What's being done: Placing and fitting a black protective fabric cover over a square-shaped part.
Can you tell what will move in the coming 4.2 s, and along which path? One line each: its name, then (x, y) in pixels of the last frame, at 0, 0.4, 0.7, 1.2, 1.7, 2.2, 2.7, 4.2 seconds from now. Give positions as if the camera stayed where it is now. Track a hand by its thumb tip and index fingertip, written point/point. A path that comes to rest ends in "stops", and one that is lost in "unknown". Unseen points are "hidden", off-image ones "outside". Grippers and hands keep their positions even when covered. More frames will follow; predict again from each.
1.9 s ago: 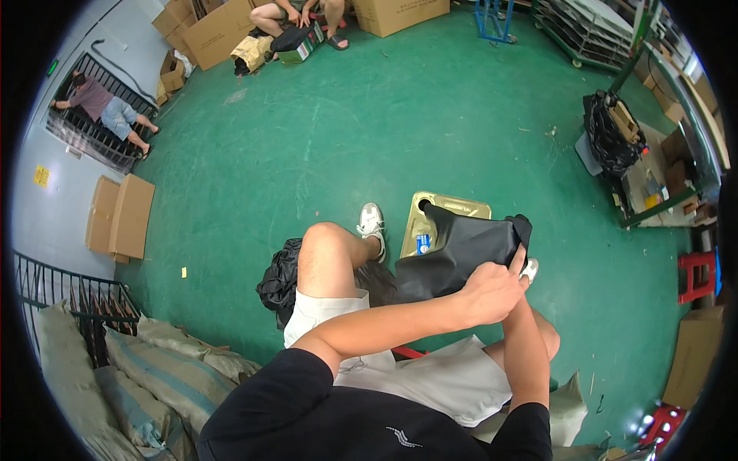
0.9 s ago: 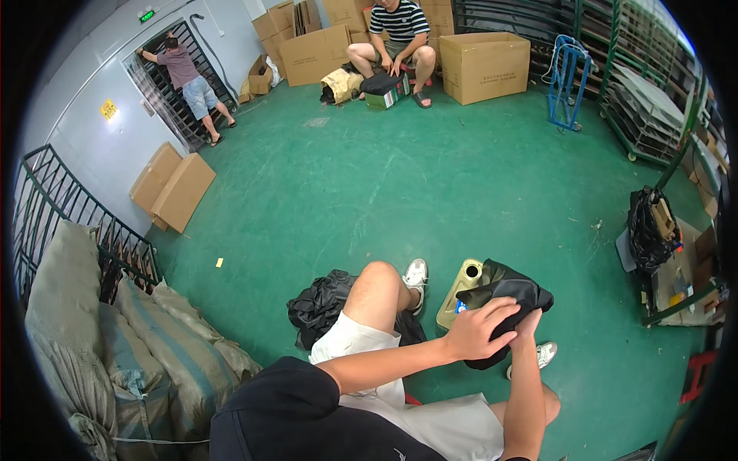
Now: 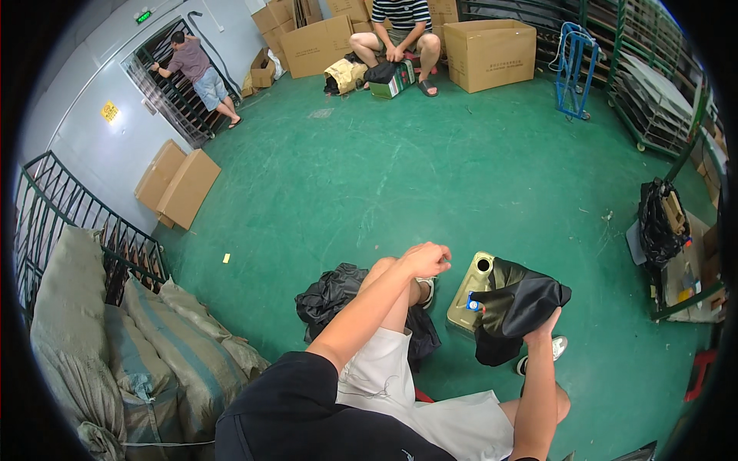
black fabric cover: (519, 303) (519, 307) (520, 306) (549, 312) (578, 328) (600, 327) (600, 335) (596, 333)
green and gold square metal can: (472, 294) (472, 294) (472, 294) (472, 294) (512, 301) (508, 303) (527, 260) (506, 269)
left hand: (448, 266)/(446, 258) (446, 264)/(444, 257) (446, 264)/(445, 258) (442, 264)/(441, 257) (500, 314)/(498, 300) (492, 300)/(487, 295) (509, 256)/(507, 241) (495, 293)/(489, 289)
right hand: (553, 293)/(537, 282) (553, 289)/(538, 279) (554, 290)/(539, 280) (596, 287)/(580, 283) (626, 308)/(618, 298) (636, 318)/(629, 309) (634, 325)/(629, 312) (632, 323)/(624, 312)

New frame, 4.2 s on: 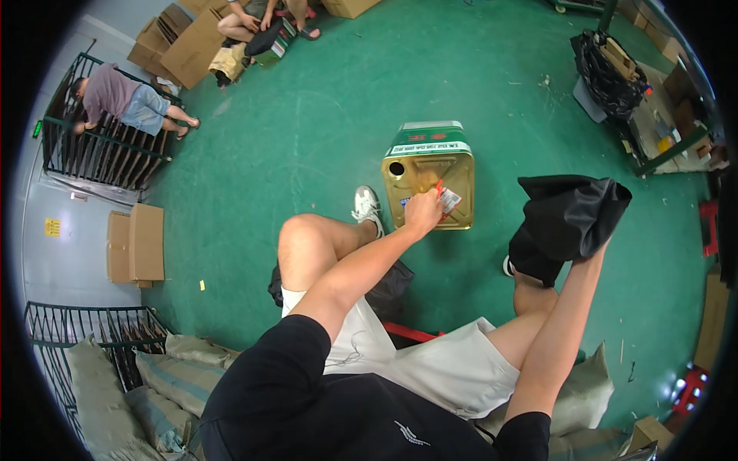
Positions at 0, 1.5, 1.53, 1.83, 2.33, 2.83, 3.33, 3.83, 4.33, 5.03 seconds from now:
black fabric cover: (573, 216) (549, 214) (541, 213) (503, 215) (432, 218) (430, 209) (437, 216) (437, 180) (436, 216) (441, 233)
black fabric cover: (533, 258) hidden hidden hidden (484, 251) (475, 284) (466, 282) (468, 274) (468, 292) (475, 305)
green and gold square metal can: (429, 179) (440, 249) (436, 248) (377, 254) stops
left hand: (442, 205)/(435, 203) (435, 334)/(428, 322) (431, 336)/(420, 328) (462, 207)/(460, 220) (413, 197)/(417, 195) (408, 199)/(407, 188) (428, 202)/(440, 191) (396, 151)/(402, 135) (412, 217)/(410, 213) (402, 231)/(405, 238)
right hand: (614, 194)/(600, 183) (580, 181)/(568, 183) (571, 178)/(561, 183) (512, 193)/(508, 196) (437, 240)/(449, 247) (444, 242)/(448, 251) (437, 231)/(430, 231) (477, 199)/(476, 193) (474, 225)/(481, 227) (480, 262)/(486, 265)

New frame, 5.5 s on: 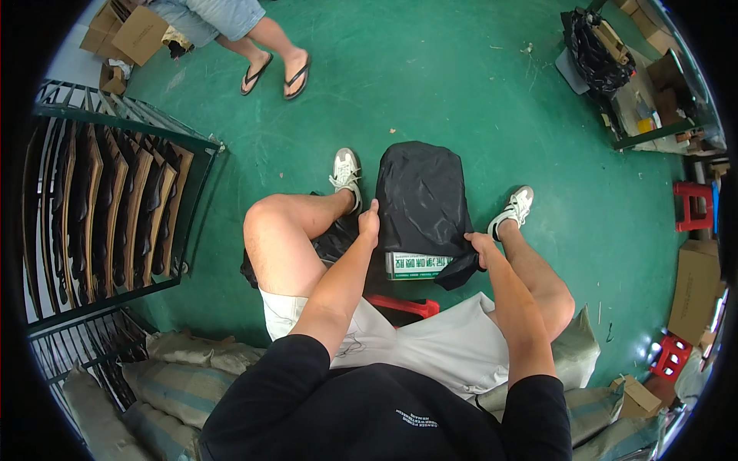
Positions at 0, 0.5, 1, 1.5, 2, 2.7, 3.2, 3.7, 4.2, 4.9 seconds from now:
black fabric cover: (422, 201) (429, 204) (423, 226) (424, 228) (440, 255) stops
black fabric cover: (459, 271) (470, 276) (463, 290) (469, 288) (488, 269) (510, 197) (463, 192) (412, 133) (448, 193) (474, 181)
left hand: (375, 200)/(381, 210) (389, 236)/(388, 238) (383, 256)/(381, 263) (387, 268)/(379, 264) (453, 260)/(460, 227) (466, 187)/(467, 167) (445, 155)/(442, 147) (393, 117)/(406, 112) (417, 138)/(439, 139) (410, 141)/(416, 136)
right hand: (465, 233)/(464, 241) (476, 244)/(476, 245) (462, 263)/(464, 268) (477, 267)/(480, 266) (505, 251)/(503, 242) (548, 167)/(542, 152) (499, 192)/(506, 152) (478, 177)/(505, 148) (523, 151)/(511, 145) (549, 155)/(536, 155)

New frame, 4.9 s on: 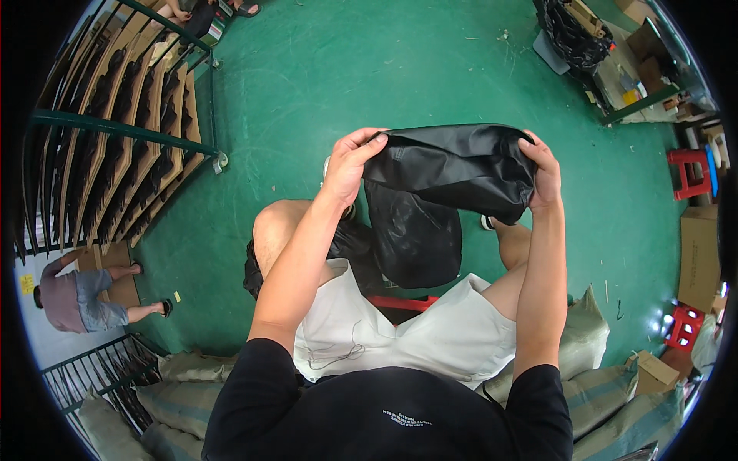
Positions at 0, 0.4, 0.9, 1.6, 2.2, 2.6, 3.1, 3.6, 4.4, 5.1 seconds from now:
black fabric cover: (452, 168) (432, 167) (402, 161) (452, 202) (458, 235) (456, 204) (423, 209) (416, 205) (417, 196) (413, 191)
left hand: (385, 137)/(390, 132) (400, 142)/(425, 163) (375, 147)/(394, 149) (421, 188)/(404, 154) (420, 240)/(423, 234) (399, 198)/(399, 196) (358, 177)/(378, 183) (379, 172)/(383, 176) (367, 165)/(367, 176) (370, 211)/(366, 214)
right hand: (526, 133)/(513, 135) (428, 187)/(424, 177) (464, 184)/(455, 148) (477, 148)/(474, 156) (502, 210)/(505, 213) (496, 182)/(492, 182) (500, 194)/(498, 195) (462, 177)/(463, 181) (455, 169)/(459, 178) (466, 225)/(470, 225)

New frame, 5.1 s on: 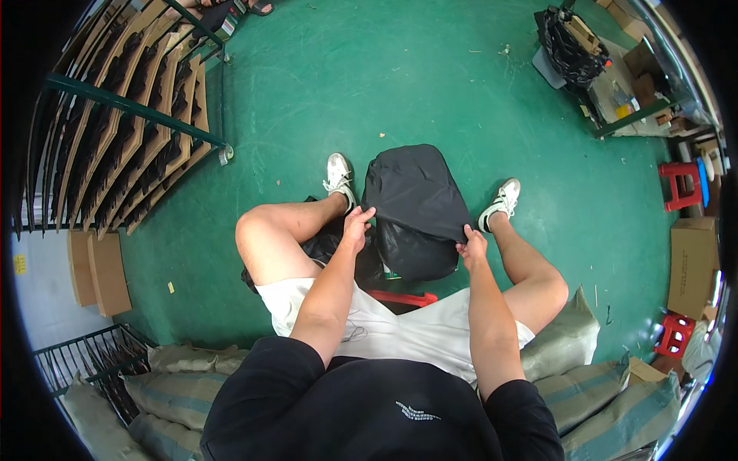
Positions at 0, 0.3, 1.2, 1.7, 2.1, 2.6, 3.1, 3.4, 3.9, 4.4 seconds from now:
black fabric cover: (415, 191) (417, 191) (414, 211) (415, 187) (420, 183) (409, 183) (411, 189) (412, 188) (411, 191) (410, 182)
left hand: (374, 208)/(370, 210) (383, 221)/(381, 223) (387, 256)/(387, 259) (375, 229)/(376, 233) (377, 222)/(377, 229) (362, 129)/(368, 136) (370, 148)/(374, 150) (370, 149)/(375, 153) (372, 145)/(375, 150) (364, 145)/(370, 148)
right hand: (464, 226)/(467, 227) (457, 230)/(459, 236) (450, 252)/(451, 252) (453, 231)/(447, 234) (465, 213)/(464, 223) (454, 141)/(457, 138) (450, 146)/(445, 152) (453, 147)/(447, 153) (453, 157)/(452, 160) (461, 137)/(456, 149)

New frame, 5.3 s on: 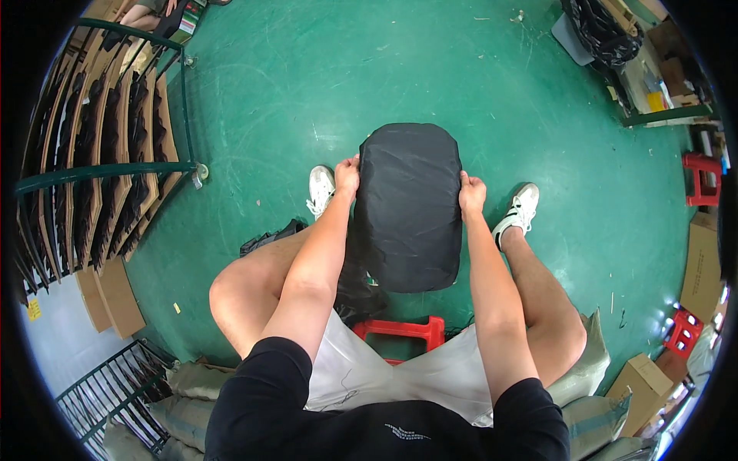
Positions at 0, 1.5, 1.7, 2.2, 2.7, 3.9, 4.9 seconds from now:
left hand: (357, 155)/(362, 165) (384, 255)/(371, 253) (388, 247)/(369, 240) (376, 239)/(368, 246) (378, 248)/(369, 249) (360, 255)/(355, 253) (301, 294)/(295, 295)
right hand: (464, 173)/(464, 183) (459, 239)/(468, 242) (459, 242)/(473, 243) (454, 244)/(465, 249) (453, 249)/(457, 251) (449, 259)/(453, 262) (463, 244)/(465, 224)

